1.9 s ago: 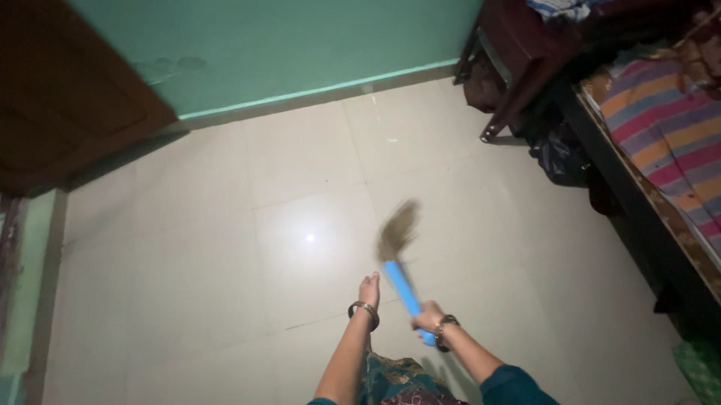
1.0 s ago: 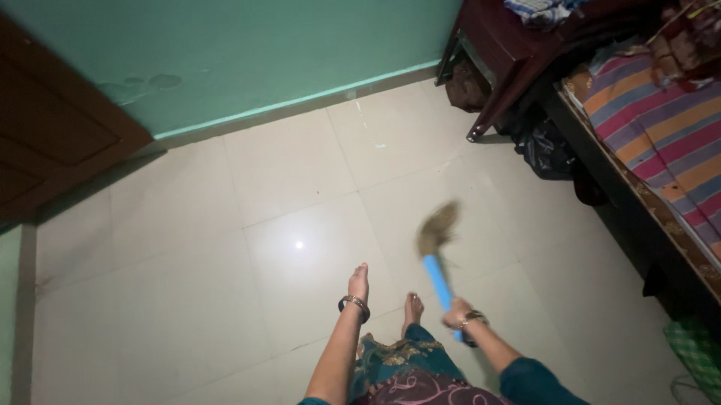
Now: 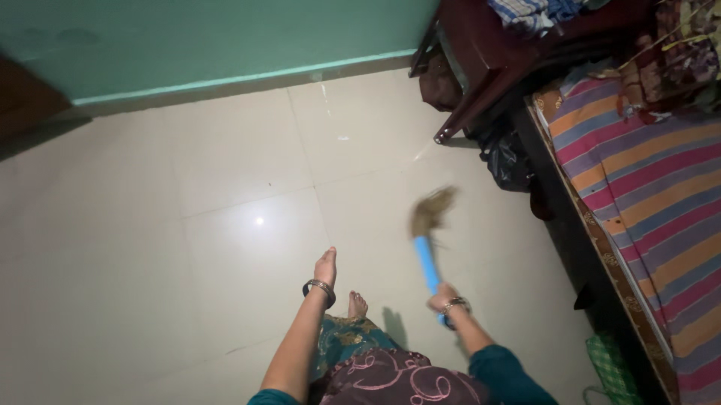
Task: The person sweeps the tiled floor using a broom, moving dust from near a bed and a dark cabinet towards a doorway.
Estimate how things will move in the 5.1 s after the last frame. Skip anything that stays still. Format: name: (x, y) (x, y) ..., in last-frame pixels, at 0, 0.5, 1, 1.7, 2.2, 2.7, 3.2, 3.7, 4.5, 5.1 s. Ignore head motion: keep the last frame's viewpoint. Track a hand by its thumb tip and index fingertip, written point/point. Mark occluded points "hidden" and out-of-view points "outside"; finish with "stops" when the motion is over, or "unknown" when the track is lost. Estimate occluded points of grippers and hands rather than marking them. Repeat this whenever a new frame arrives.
grass broom with blue handle: (424, 247) (368, 214) (427, 210) (423, 136) (315, 120) (425, 107) (414, 73) (348, 78) (329, 84) (312, 81)
left hand: (332, 246)/(331, 249) (356, 230)/(352, 233) (373, 203)/(367, 206) (362, 151)/(355, 157) (352, 134)/(352, 145) (370, 110)/(367, 121) (370, 95)/(366, 108) (368, 89)/(359, 103) (330, 96)/(335, 111) (260, 113)/(270, 123)
right hand: (433, 303)/(436, 299) (424, 291)/(419, 267) (439, 264)/(445, 257) (427, 185)/(436, 177) (365, 172)/(358, 158) (423, 147)/(426, 146) (441, 125)/(442, 118) (391, 106)/(389, 106) (364, 107)/(365, 105) (344, 104)/(343, 103)

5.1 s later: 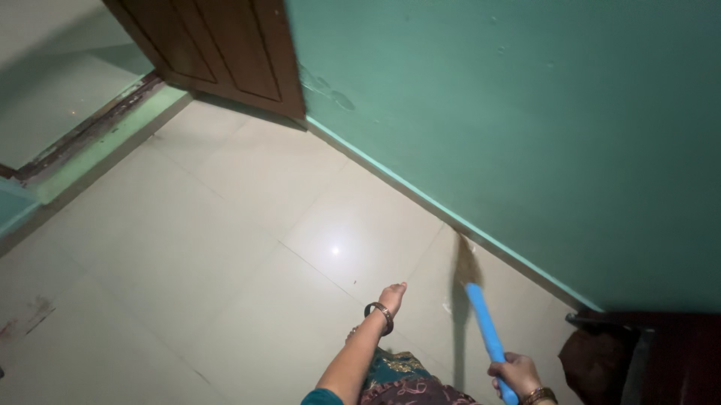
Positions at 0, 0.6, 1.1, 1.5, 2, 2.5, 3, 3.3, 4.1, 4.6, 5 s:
grass broom with blue handle: (479, 303) (352, 198) (366, 206) (337, 153) (324, 135) (327, 145) (352, 252) (387, 228) (379, 273) (286, 266) (345, 330)
left hand: (405, 282)/(406, 291) (356, 239)/(360, 247) (349, 211)/(354, 221) (336, 200)/(342, 210) (345, 208)/(350, 216) (349, 202)/(351, 208) (370, 218)/(378, 224) (356, 247)/(358, 250) (352, 268)/(355, 268) (339, 269)/(343, 270) (348, 287)/(353, 289)
right hand: (487, 365)/(488, 354) (388, 267)/(393, 248) (373, 237)/(381, 241) (380, 194)/(379, 188) (366, 163)/(363, 158) (370, 161)/(367, 151) (438, 219)/(425, 229) (438, 188)/(432, 192) (412, 223)/(408, 229) (366, 234)/(344, 245) (386, 273)/(375, 282)

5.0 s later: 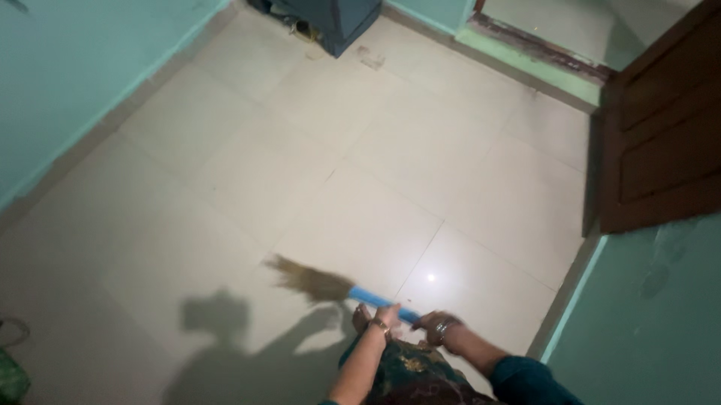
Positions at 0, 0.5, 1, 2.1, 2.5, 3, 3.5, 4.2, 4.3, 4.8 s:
grass broom with blue handle: (362, 295) (384, 202) (331, 265) (387, 181) (330, 158) (352, 159) (266, 148) (371, 98) (357, 89) (346, 101)
left hand: (404, 297)/(400, 302) (375, 277)/(376, 281) (351, 284)/(354, 290) (382, 213)/(383, 222) (354, 199)/(346, 208) (362, 205)/(361, 197) (304, 177)/(292, 187) (343, 151)/(343, 156) (336, 143)/(334, 150) (370, 127)/(375, 134)
right hand: (424, 343)/(412, 329) (414, 283)/(408, 259) (377, 306)/(377, 287) (422, 218)/(422, 213) (380, 210)/(374, 195) (390, 190)/(393, 185) (317, 187)/(314, 182) (370, 145)/(375, 143) (364, 144)/(372, 148) (376, 130)/(377, 129)

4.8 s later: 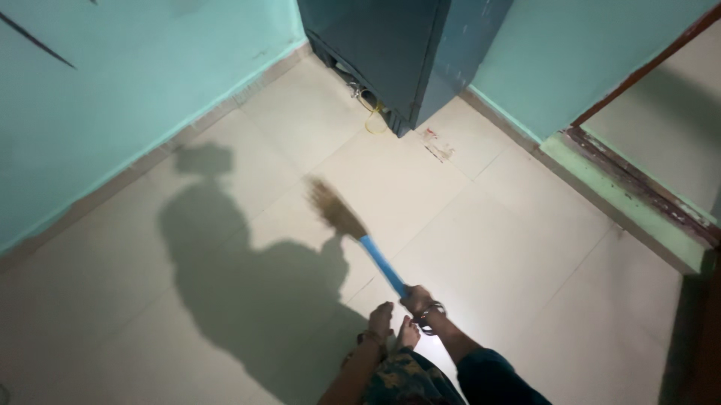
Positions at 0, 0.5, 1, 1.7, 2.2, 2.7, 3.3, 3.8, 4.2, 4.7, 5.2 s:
grass broom with blue handle: (371, 247) (423, 216) (449, 224) (472, 253) (602, 314) (553, 318) (641, 398) (661, 323) (658, 382) (703, 314) (683, 275)
left hand: (392, 298)/(396, 301) (418, 266)/(419, 271) (429, 270)/(424, 274) (478, 277)/(476, 280) (507, 290)/(505, 292) (518, 278)/(518, 280) (537, 286)/(537, 288) (553, 288)/(550, 290) (559, 289)/(556, 292) (560, 277)/(561, 287) (557, 260)/(559, 269)
right hand: (399, 298)/(400, 293) (440, 298)/(443, 282) (462, 274)/(466, 270) (488, 319)/(494, 318) outside (507, 333)/(506, 341) outside (608, 351)/(607, 359) (597, 377)/(594, 384) (651, 365)/(657, 369) (651, 318)/(644, 320)

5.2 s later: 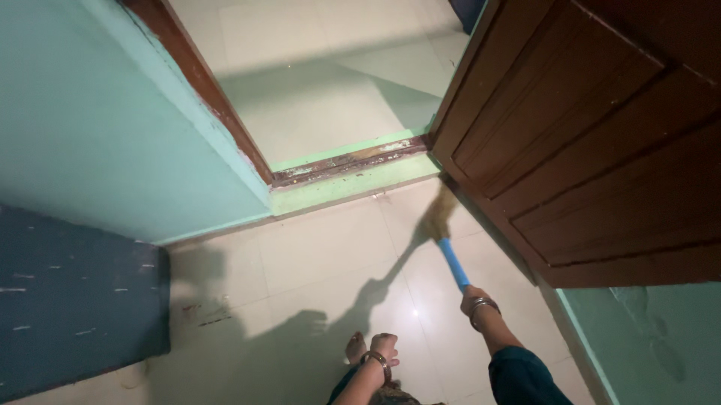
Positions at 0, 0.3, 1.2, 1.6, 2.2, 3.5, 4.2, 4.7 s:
grass broom with blue handle: (447, 250) (428, 275) (415, 304) (398, 356) outside (311, 315) (377, 300) (327, 275)
left hand: (397, 331)/(405, 335) (400, 335)/(401, 336) (381, 367)/(381, 366) (379, 366)/(381, 366) (345, 391)/(327, 397) (306, 355)/(306, 352) (313, 347)/(313, 348) (320, 334)/(322, 334)
right hand: (471, 299)/(470, 300) (483, 349)/(477, 333) (468, 394)/(469, 378) (461, 397)/(454, 385) outside (340, 389)/(343, 369) (408, 353)/(410, 341) (370, 318)/(371, 308)

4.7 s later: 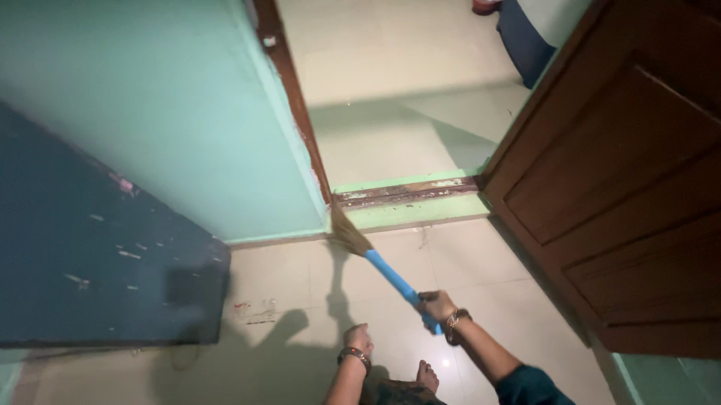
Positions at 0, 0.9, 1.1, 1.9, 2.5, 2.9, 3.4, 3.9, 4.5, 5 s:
grass broom with blue handle: (380, 262) (450, 245) (496, 256) (445, 295) (466, 289) (398, 295) (507, 273) (481, 299) (580, 387) (543, 359)
left hand: (367, 318)/(367, 320) (394, 312)/(394, 313) (384, 319)/(382, 320) (388, 322)/(387, 323) (396, 317)/(396, 318) (391, 320)/(390, 323) (396, 318)/(396, 319) (395, 318)/(393, 320) (433, 316)/(432, 319) (428, 329)/(425, 331)
right hand: (419, 305)/(419, 298) (478, 292)/(477, 287) (505, 299)/(510, 294) (476, 351)/(479, 351) (502, 385)/(503, 366) (440, 341)/(436, 335) (536, 349)/(536, 338) (512, 343)/(509, 348) outside (520, 392)/(518, 397)

